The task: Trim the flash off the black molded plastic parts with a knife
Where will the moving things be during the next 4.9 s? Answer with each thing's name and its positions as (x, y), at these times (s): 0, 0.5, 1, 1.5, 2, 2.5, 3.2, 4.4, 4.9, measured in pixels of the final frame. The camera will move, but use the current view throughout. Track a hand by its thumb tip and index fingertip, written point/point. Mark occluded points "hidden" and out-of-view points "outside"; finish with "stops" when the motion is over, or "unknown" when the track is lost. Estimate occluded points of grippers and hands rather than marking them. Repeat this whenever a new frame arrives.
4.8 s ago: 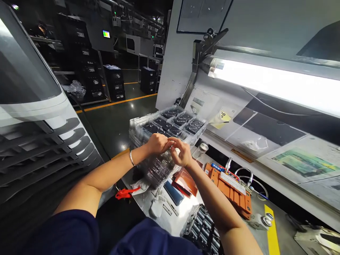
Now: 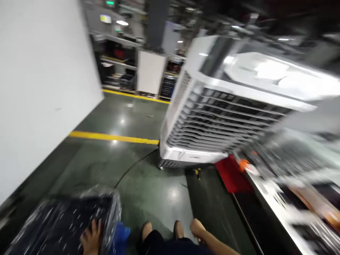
clear plastic compartment tray: hidden (328, 151) (328, 151) (328, 151) (326, 150) (330, 151) (329, 151) outside outside

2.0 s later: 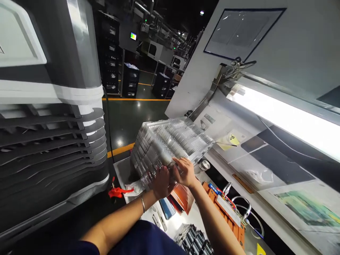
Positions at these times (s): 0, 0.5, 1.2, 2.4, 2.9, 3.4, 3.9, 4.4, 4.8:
clear plastic compartment tray: (175, 140) (177, 140) (175, 141) (189, 86) (199, 65) (182, 133) (203, 149) (222, 166) (222, 166)
amber film strip: hidden hidden hidden hidden hidden hidden hidden (190, 197) (190, 213)
left hand: (173, 183)/(170, 173) (173, 184)/(171, 175) (173, 184)/(171, 173) (171, 184)/(170, 175) (170, 183)/(170, 175) (168, 165)/(175, 156) (181, 191)/(185, 183) (186, 207)/(184, 211) (189, 201)/(185, 204)
right hand: (174, 166)/(170, 161) (175, 165)/(171, 159) (171, 167)/(171, 158) (218, 83)/(208, 88) (227, 83)/(220, 93) (170, 165)/(172, 157) (182, 205)/(183, 196) (185, 208)/(186, 203) (195, 212)/(190, 211)

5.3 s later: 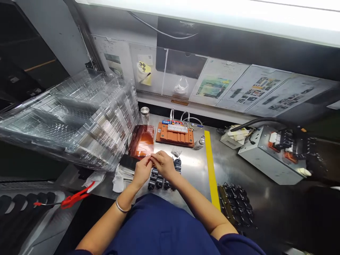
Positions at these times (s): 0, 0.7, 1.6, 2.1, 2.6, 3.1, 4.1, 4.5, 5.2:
amber film strip: (152, 161) (157, 163) (154, 184) (156, 186) (156, 183) (155, 184) (156, 169) (155, 170) (153, 167)
left hand: (155, 160)/(156, 157) (158, 163)/(163, 160) (151, 175)/(156, 175) (152, 177)/(152, 180) (152, 177)/(157, 178) (154, 180)/(157, 184) (153, 164)/(156, 160) stops
right hand: (151, 157)/(148, 155) (158, 161)/(155, 157) (154, 173)/(157, 174) (154, 175)/(156, 177) (154, 175)/(159, 178) (155, 181)/(160, 181) (157, 163)/(155, 161) (155, 163)/(152, 161) (155, 164)/(150, 161)

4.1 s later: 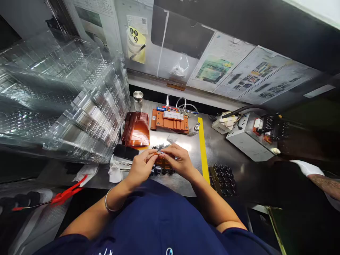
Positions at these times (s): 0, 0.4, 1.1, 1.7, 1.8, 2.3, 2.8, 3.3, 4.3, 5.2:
amber film strip: (161, 161) (159, 161) (157, 158) (165, 150) (160, 155) (161, 138) (196, 142) (203, 137) (185, 120) (175, 116)
left hand: (157, 156)/(158, 151) (158, 158)/(162, 152) (160, 157)/(161, 151) (161, 146)/(158, 152) (164, 149)/(160, 150) (159, 147)/(154, 145) (145, 143)/(143, 143) (139, 130)/(139, 128) (183, 115)/(182, 124) (167, 114)/(164, 116)
right hand: (162, 154)/(159, 152) (159, 154)/(155, 152) (160, 155)/(155, 153) (164, 151)/(162, 155) (164, 150)/(162, 153) (161, 154)/(158, 152) (215, 141)/(213, 143) (210, 140)/(206, 142) (193, 118)/(192, 121) (184, 117)/(186, 119)

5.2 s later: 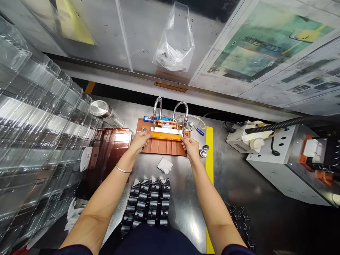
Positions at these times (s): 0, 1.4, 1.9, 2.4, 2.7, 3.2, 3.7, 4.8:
black molded plastic part: (165, 203) (174, 179) (165, 144) (166, 138) (165, 136) (160, 195) hidden hidden
left hand: (153, 134)/(148, 137) (147, 154)/(146, 154) (159, 150)/(164, 147) (162, 144)/(165, 142) (155, 140)/(148, 134) (129, 233)/(138, 242) unknown
right hand: (181, 138)/(184, 142) (177, 190)/(177, 183) (173, 155)/(169, 149) (205, 129)/(201, 127) (183, 141)/(184, 133) (163, 216)/(158, 206) (117, 192)/(121, 176) outside

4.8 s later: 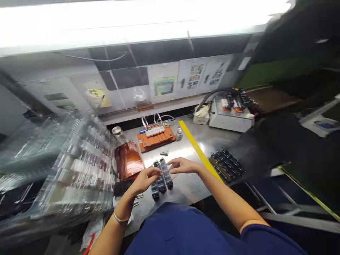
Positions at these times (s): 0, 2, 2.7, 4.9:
amber film strip: hidden hidden (135, 166) (174, 141)
left hand: (159, 176)/(162, 174) (140, 185)/(136, 181) (125, 187)/(127, 184) (122, 170)/(122, 170)
right hand: (170, 172)/(166, 165) (232, 150)/(228, 152) (134, 170)/(133, 170) (175, 142)/(176, 144)

